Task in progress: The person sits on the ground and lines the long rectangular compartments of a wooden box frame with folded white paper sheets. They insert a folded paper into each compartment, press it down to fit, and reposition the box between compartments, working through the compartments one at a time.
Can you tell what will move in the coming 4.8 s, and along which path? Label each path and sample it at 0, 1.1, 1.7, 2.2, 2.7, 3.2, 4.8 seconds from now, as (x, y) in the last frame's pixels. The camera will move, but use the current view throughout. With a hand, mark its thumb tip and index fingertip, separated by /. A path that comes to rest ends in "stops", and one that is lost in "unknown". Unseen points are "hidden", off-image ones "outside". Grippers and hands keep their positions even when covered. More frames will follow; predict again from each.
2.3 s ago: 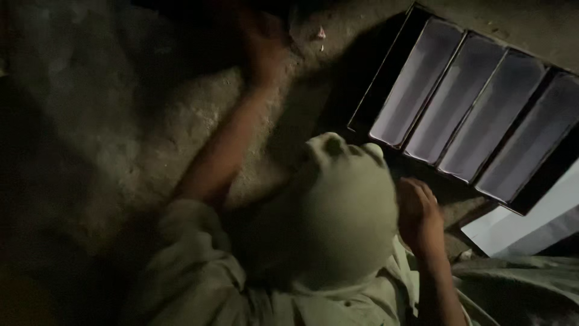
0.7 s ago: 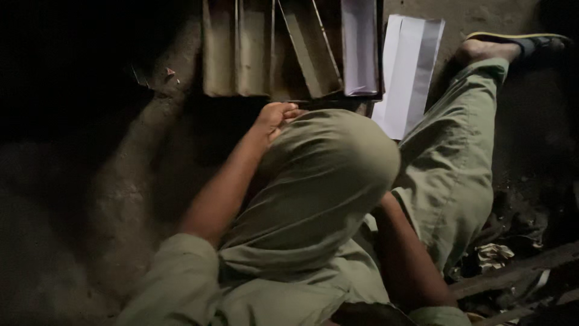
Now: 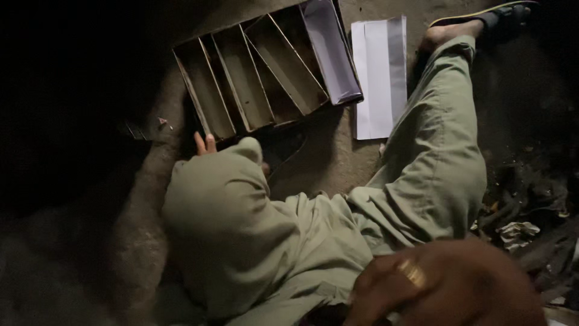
folded white paper sheet: (380, 78) (373, 72) (371, 74) (355, 51) (313, 79) (307, 94) (284, 56)
left hand: (216, 135)/(217, 130) (207, 134)/(206, 128) (228, 86)/(228, 73) (302, 79)/(301, 79) (296, 70)/(299, 71) (291, 45)/(296, 36) unknown
right hand: (439, 305)/(405, 286) (361, 106)/(362, 105) (372, 77)/(382, 80) (339, 66)/(343, 66) (326, 58)/(331, 42) (329, 59)/(324, 62) (322, 86)/(308, 65)

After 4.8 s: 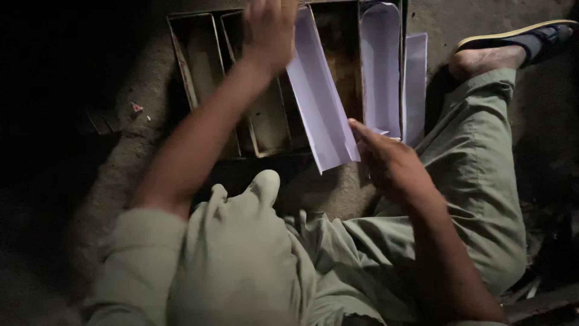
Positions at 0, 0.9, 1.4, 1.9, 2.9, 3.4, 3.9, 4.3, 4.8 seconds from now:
folded white paper sheet: (318, 91) (304, 77) (316, 85) (310, 82) stops
folded white paper sheet: (415, 91) (415, 91) (415, 91) (415, 91) (423, 84) (314, 126) (311, 137) (309, 146) (265, 107)
right hand: (364, 153)/(352, 119) (323, 163)/(328, 134) (319, 173)/(311, 141) (415, 146)/(423, 124) (426, 106)/(431, 108) (308, 168)/(312, 152) (348, 114)/(338, 94) (339, 115)/(342, 85) (297, 173)/(312, 117)

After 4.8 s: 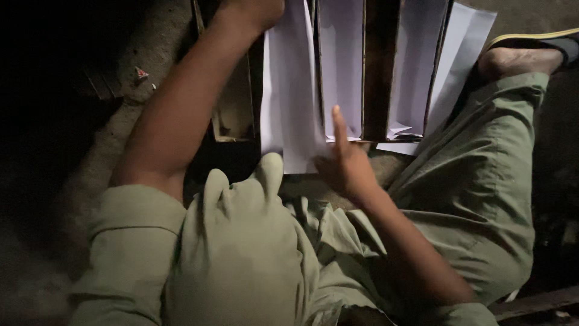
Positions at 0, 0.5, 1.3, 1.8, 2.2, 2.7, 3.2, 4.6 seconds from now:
folded white paper sheet: (292, 89) (287, 86) (287, 75) (290, 67) (289, 81) (283, 60) stops
folded white paper sheet: (459, 71) (459, 71) (459, 71) (459, 71) (459, 71) (459, 71) (449, 79) (295, 109)
right hand: (317, 163)/(343, 105) (338, 157)/(329, 121) (295, 157)/(294, 148) (280, 155)/(281, 128) (282, 161)/(274, 127) outside (402, 130)/(410, 126) (326, 75)/(324, 55)

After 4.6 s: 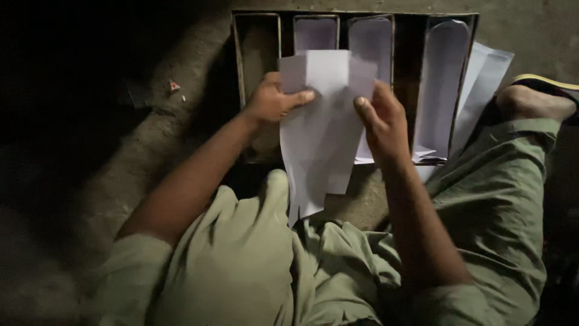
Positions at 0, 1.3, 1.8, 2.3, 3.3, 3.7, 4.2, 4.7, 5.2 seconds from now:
folded white paper sheet: (321, 131) (313, 136) (257, 105) (258, 101) (260, 88) (260, 104) (257, 108) stops
left hand: (309, 96)/(310, 89) (311, 77)/(306, 82) unknown
right hand: (357, 103)/(356, 84) (330, 78)/(323, 56) (283, 173)/(296, 128) (289, 197)/(283, 153) (264, 179)/(253, 141) (269, 181)/(250, 146) (337, 228)/(325, 209) (340, 235)/(336, 220) (340, 244)/(337, 227)

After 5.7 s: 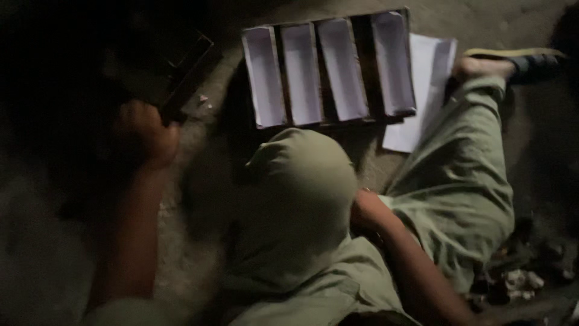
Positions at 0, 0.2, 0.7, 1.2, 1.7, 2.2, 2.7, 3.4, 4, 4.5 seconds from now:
dark box tray with four long compartments: (154, 68) (199, 78) (333, 69) (332, 68) (336, 59) stops
folded white paper sheet: (427, 91) (427, 91) (427, 91) (427, 91) (427, 91) (428, 82) (427, 84) (402, 85) (394, 99) (388, 110)
left hand: (172, 126)/(155, 116) (210, 112)/(194, 109) (341, 122)/(334, 122) (321, 120)/(321, 91) (323, 122)/(324, 93) (336, 114)/(343, 84) (357, 99)/(371, 74) (411, 64)/(401, 62) (395, 33)/(403, 35) (409, 56)/(417, 50)
right hand: (345, 213)/(345, 200) (342, 207)/(342, 197) (340, 217)/(335, 207) (434, 179)/(422, 161) (402, 130)/(403, 121) (411, 124)/(414, 127) (419, 116)/(424, 120) (385, 121)/(388, 114) (430, 83)/(426, 68) (424, 72)/(419, 65)

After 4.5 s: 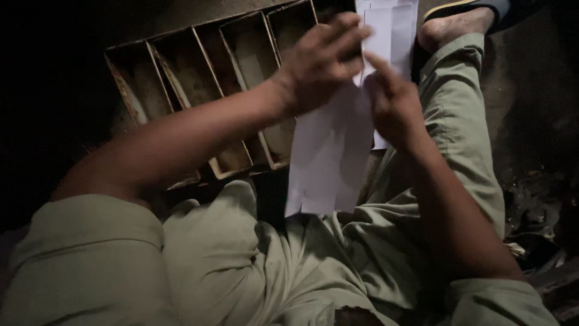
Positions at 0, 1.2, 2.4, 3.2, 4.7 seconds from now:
folded white paper sheet: (333, 136) (317, 97) (308, 85) (309, 88) (299, 85)
folded white paper sheet: (392, 41) (392, 41) (392, 41) (392, 41) (348, 70)
left hand: (342, 71)/(351, 64) (291, 7)/(287, 8) (327, 160)/(304, 146) (311, 89)/(302, 69) (307, 107)/(309, 69)
right hand: (370, 79)/(364, 66) (351, 138)/(346, 108) (326, 171)/(336, 150) (356, 130)/(345, 113) (353, 92)/(366, 81)

